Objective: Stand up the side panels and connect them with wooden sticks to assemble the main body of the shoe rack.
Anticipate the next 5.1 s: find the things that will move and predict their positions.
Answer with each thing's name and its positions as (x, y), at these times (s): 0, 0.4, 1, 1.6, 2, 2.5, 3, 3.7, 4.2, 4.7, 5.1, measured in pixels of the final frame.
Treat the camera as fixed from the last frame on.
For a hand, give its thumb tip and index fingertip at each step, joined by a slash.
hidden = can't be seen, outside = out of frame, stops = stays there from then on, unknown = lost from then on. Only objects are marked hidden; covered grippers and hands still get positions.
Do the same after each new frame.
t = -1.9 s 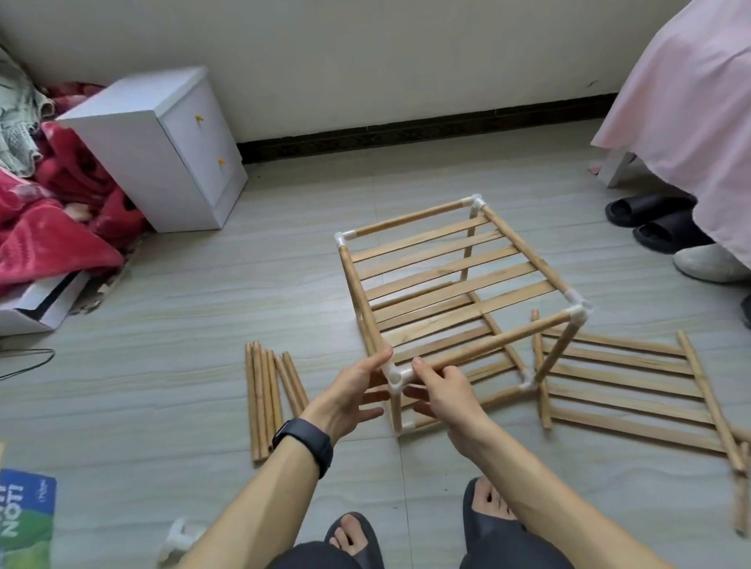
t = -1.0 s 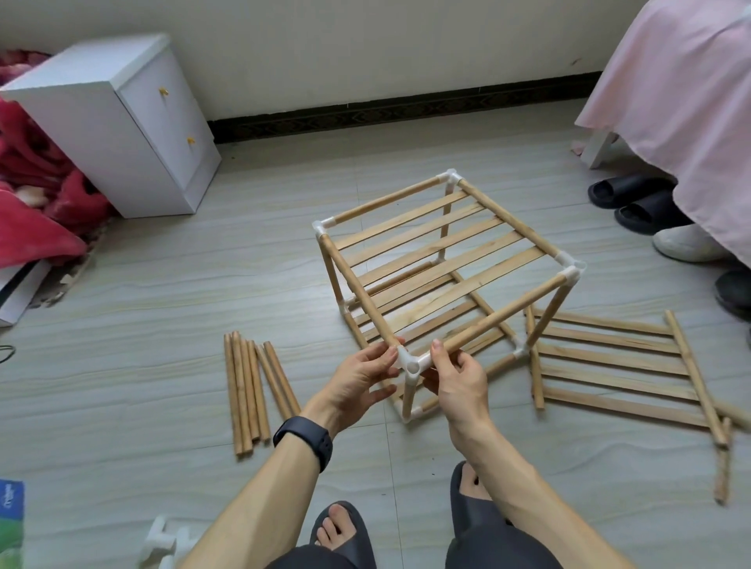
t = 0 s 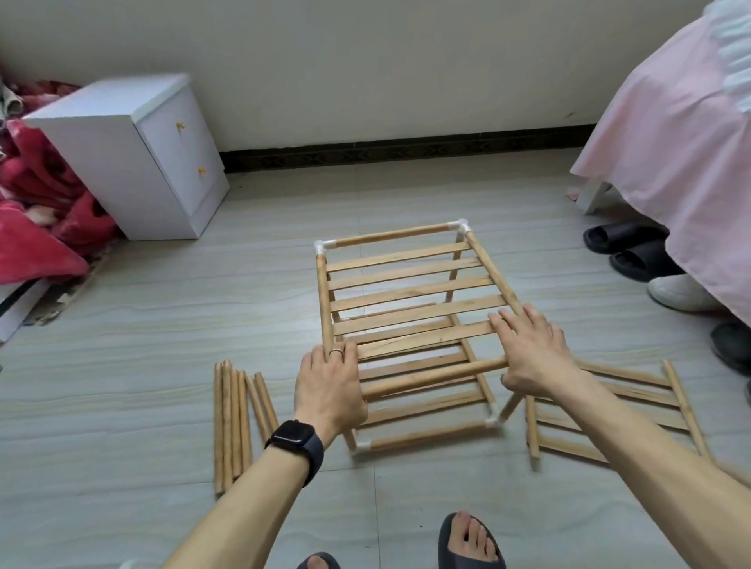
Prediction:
wooden slatted rack frame with white connectors: (417, 305) (392, 312) (391, 311) (391, 311) (387, 309) (384, 312) (384, 308) (382, 323) (387, 362) (390, 362) (395, 365)
left hand: (349, 391)/(351, 344) (308, 396)/(312, 370) (312, 394)/(311, 368) (342, 384)/(309, 324) (293, 349)/(306, 350) (260, 352)/(296, 356) (267, 345)/(300, 351) (294, 356)/(286, 359) (298, 397)/(283, 346) (325, 302)/(300, 268) (335, 312)/(315, 288)
right hand: (510, 368)/(493, 312) (485, 374)/(477, 351) (484, 375)/(471, 344) (470, 358)/(489, 309) (491, 328)/(471, 333) (520, 319)/(480, 344) (498, 315)/(470, 335) (481, 341)/(485, 360) (497, 376)/(510, 399) (438, 277)/(460, 246) (441, 298)/(464, 272)

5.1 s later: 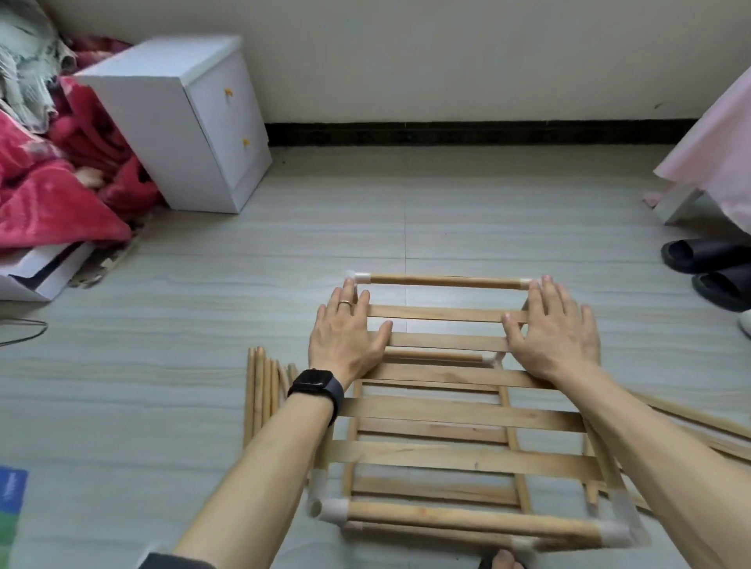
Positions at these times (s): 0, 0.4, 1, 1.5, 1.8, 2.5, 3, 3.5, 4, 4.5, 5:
wooden slatted rack frame with white connectors: (452, 387) (460, 373) stops
wooden stick: (250, 401) (250, 401) (250, 401) (250, 401) (250, 401) (244, 409) (382, 326) (385, 389) (306, 375) (346, 366) (337, 362)
left hand: (387, 319)/(366, 288) (359, 411)/(346, 365) (369, 401)/(348, 356) (297, 419)/(296, 403) (239, 455)/(223, 439) (246, 449)/(240, 459) (297, 442)/(299, 418) (342, 468)/(339, 485) (345, 469)/(344, 462) (345, 468)/(342, 464) (345, 468)/(338, 471)
right hand: (510, 315)/(537, 286) (436, 395)/(454, 339) (409, 415)/(424, 357) (381, 373)/(402, 332) (332, 414)/(352, 354) (330, 415)/(351, 355) (310, 331)/(331, 351) (324, 414)/(348, 427) (273, 409)/(294, 432) (304, 385)/(320, 421) (287, 414)/(311, 438)

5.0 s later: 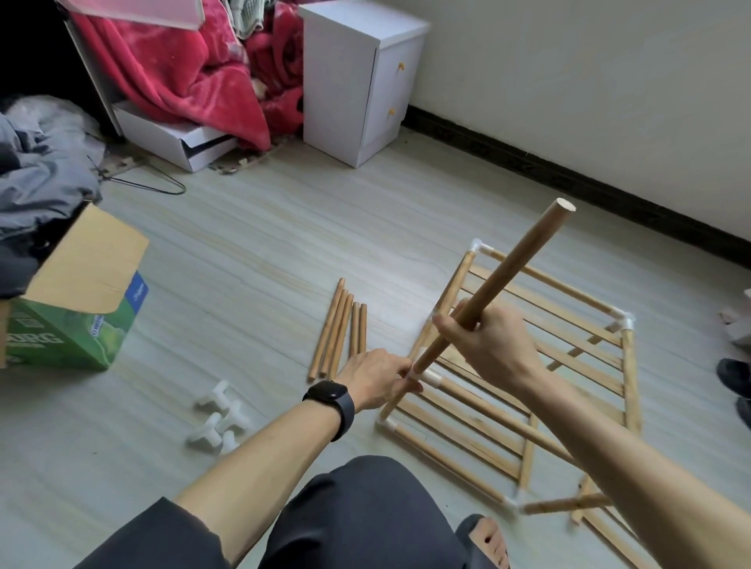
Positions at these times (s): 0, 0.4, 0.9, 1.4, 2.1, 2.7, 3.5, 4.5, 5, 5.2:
wooden stick: (489, 291) (513, 254) (484, 279) (310, 321) (321, 332) stops
wooden stick: (354, 334) (354, 334) (354, 334) (354, 334) (387, 315) (511, 302) (497, 329) (487, 321) (468, 326) (480, 320)
left hand: (425, 380)/(414, 382) (431, 383)/(420, 378) (420, 308)/(423, 322) (294, 352)/(293, 355) (363, 377)/(346, 379) (412, 341)/(414, 328) (436, 380)/(429, 376) (430, 380)/(429, 374) stops
right hand: (436, 310)/(445, 334) (467, 281)/(475, 312) (443, 284)/(436, 314) (430, 329)/(436, 303) (427, 332)/(434, 309) (457, 291)/(447, 308) (447, 311)/(473, 343) (491, 240)/(481, 212) (435, 210)/(441, 195) (490, 208)/(481, 192)

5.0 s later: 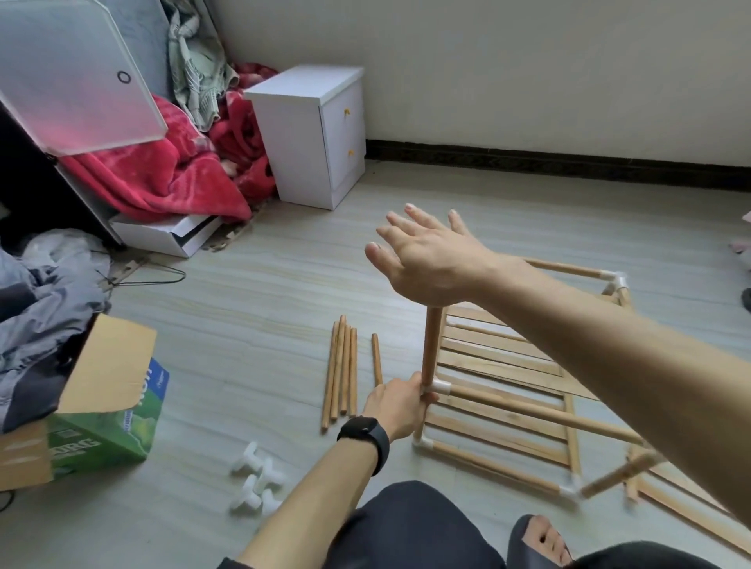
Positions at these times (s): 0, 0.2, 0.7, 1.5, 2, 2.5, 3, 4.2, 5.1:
wooden slatted rack frame with white connectors: (534, 346) (534, 346) (534, 325) (545, 315) (516, 324) (526, 321) stops
wooden stick: (432, 334) (433, 327) (433, 324) (600, 371) outside (680, 375) stops
wooden stick: (378, 363) (378, 363) (378, 363) (378, 363) (378, 363) (380, 368) (382, 373) (497, 307) (443, 313)
left hand: (433, 393)/(428, 385) (431, 392)/(427, 387) (444, 388)/(441, 384) (481, 345)/(476, 329) (529, 400)/(500, 390) (432, 342)/(426, 328) (385, 407)/(370, 401) (436, 375)/(428, 368) (432, 372)/(420, 379)
right hand: (370, 242)/(381, 225) (408, 230)/(410, 214) (487, 374)/(486, 368) (552, 392)/(594, 366) (649, 375)/(642, 374) (575, 428)/(598, 432) (441, 347)/(446, 322) (464, 310)/(463, 333) (422, 325)/(436, 337)

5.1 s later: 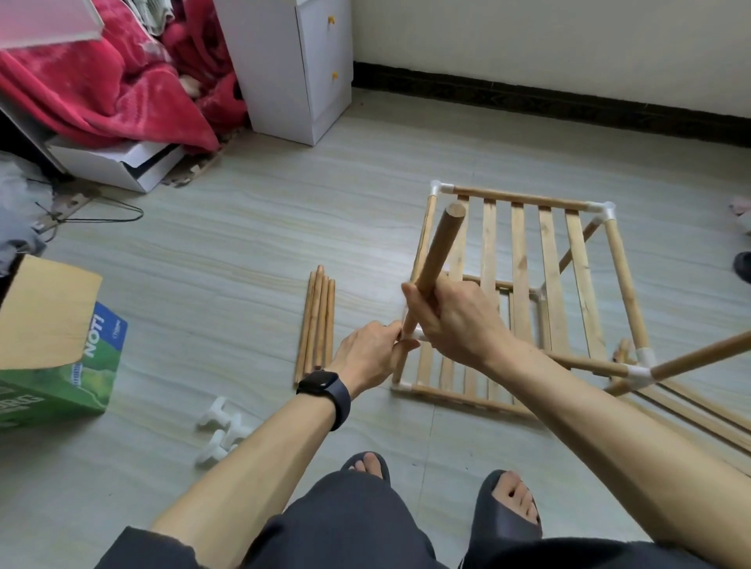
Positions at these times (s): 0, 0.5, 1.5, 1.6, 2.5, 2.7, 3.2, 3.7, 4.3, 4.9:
wooden slatted rack frame with white connectors: (522, 282) (514, 277) (517, 295) (511, 294) (507, 308) (507, 306) (510, 301) stops
wooden stick: (706, 354) outside (688, 151) (679, 145) (596, 134) (601, 134) (593, 129) stops
wooden stick: (431, 270) (431, 285) outside outside outside outside hidden hidden (711, 350) (711, 350)
wooden stick: (330, 325) (330, 325) (330, 325) (330, 325) (330, 325) (330, 325) (330, 325) (337, 312) (351, 244) (527, 195)
left hand: (413, 333)/(400, 340) (390, 337)/(391, 296) (461, 297)/(453, 266) (448, 293)/(444, 266) (460, 358)/(455, 318) (432, 330)/(429, 298) (336, 372)/(326, 349) (333, 362)/(321, 365) (351, 287)/(349, 308) (408, 251)/(380, 246)
right hand: (404, 284)/(420, 298) (403, 299)/(416, 307) (701, 340)/(701, 381) (701, 343)/(699, 383) (721, 312)/(700, 337) (653, 362)/(675, 380) (422, 293)/(426, 263) (420, 291)/(424, 267) (410, 292)/(422, 270) (495, 171)/(486, 196)

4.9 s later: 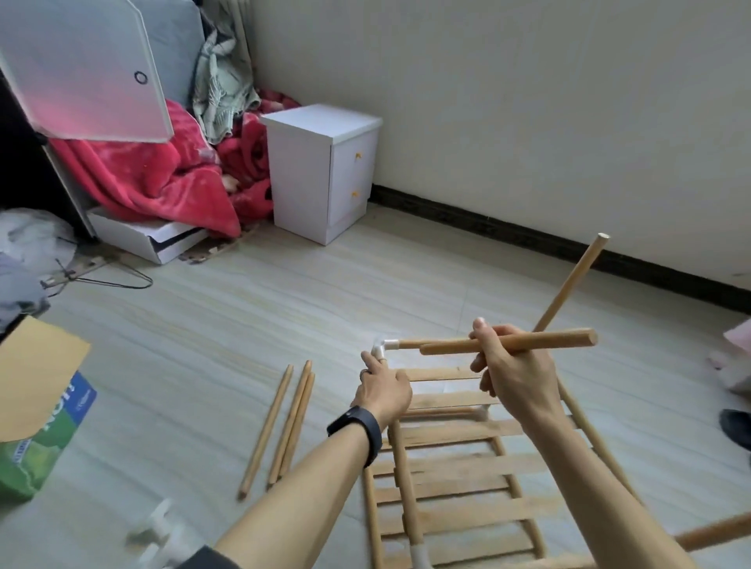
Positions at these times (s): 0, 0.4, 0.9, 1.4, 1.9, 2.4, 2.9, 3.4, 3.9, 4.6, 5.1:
wooden stick: (507, 343) (439, 315) (439, 304) (397, 284) (400, 289) (424, 274) stops
wooden stick: (296, 425) (296, 425) (296, 425) (296, 425) (296, 425) (296, 425) (296, 425) (304, 413) (302, 426) (376, 371) (488, 418)
left hand: (395, 370)/(369, 359) (393, 370)/(384, 369) (392, 371)/(383, 371) (392, 373)/(384, 375) (391, 374)/(383, 377) (408, 354)/(397, 354) (311, 438)/(294, 428) (295, 459)/(281, 452) (292, 465)/(279, 473) (336, 363)/(333, 360) (352, 489)/(357, 442)
right hand: (479, 318)/(470, 337) (420, 302)/(419, 321) (426, 300)/(423, 316) (389, 288)/(398, 306) (388, 290)/(391, 309) (431, 433)/(439, 394) (421, 414)/(435, 381) (418, 416)/(435, 385) (417, 417)/(436, 386) (381, 399)/(412, 329) (442, 422)/(437, 450)

